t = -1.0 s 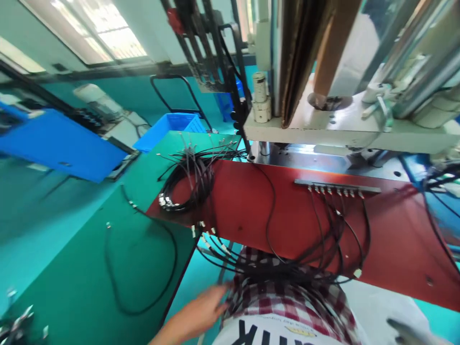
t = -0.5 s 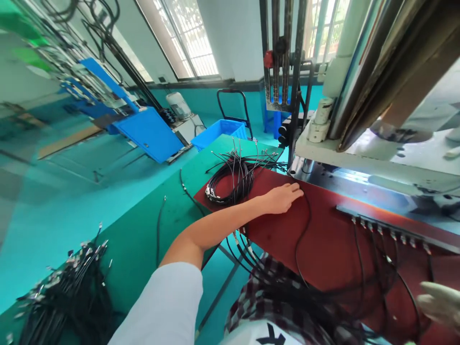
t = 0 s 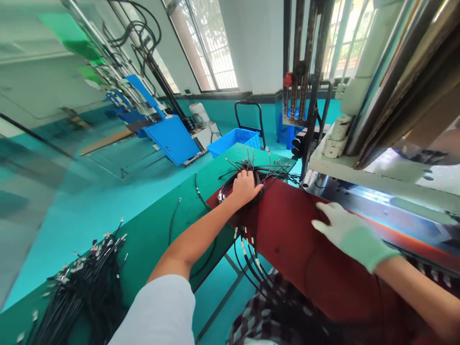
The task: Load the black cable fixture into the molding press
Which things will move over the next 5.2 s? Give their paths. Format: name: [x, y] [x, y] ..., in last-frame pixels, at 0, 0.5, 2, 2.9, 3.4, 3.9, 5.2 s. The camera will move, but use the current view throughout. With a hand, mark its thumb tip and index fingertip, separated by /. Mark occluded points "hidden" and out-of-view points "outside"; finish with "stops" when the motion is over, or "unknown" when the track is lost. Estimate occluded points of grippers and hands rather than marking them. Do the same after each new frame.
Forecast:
metal fixture bar with black cables: [424, 264] [424, 264] [424, 264] [424, 264] [424, 264] [443, 263] outside
left hand: [263, 186]/[254, 179] [269, 194]/[254, 171] [265, 170]/[264, 156] [262, 183]/[264, 172] [307, 209]/[316, 205] [386, 246]/[394, 239] outside
right hand: [312, 214]/[317, 201] [311, 228]/[307, 223] [300, 225]/[305, 233] [282, 225]/[282, 223] [369, 300]/[359, 290] [448, 313]/[437, 303] outside/[435, 270]

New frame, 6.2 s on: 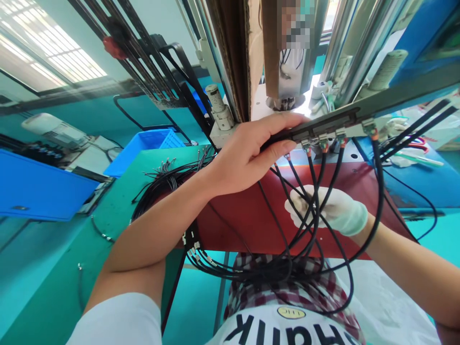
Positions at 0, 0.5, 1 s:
metal fixture bar with black cables: [352, 115] [344, 113] [337, 120]
left hand: [296, 147]/[309, 125] [293, 143]/[299, 122] [291, 150]/[297, 129]
right hand: [302, 196]/[294, 211] [299, 202]/[290, 206] [301, 210]/[287, 213]

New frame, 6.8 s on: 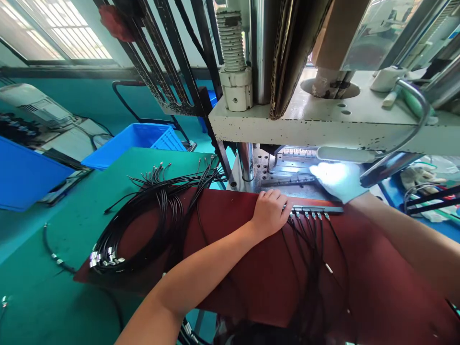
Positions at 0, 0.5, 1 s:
metal fixture bar with black cables: [310, 208] [309, 209] [322, 209]
left hand: [291, 204]/[285, 206] [295, 206]/[287, 206] [309, 208]/[306, 208]
right hand: [312, 172]/[322, 176] [319, 195]/[324, 192] [370, 222]/[357, 213]

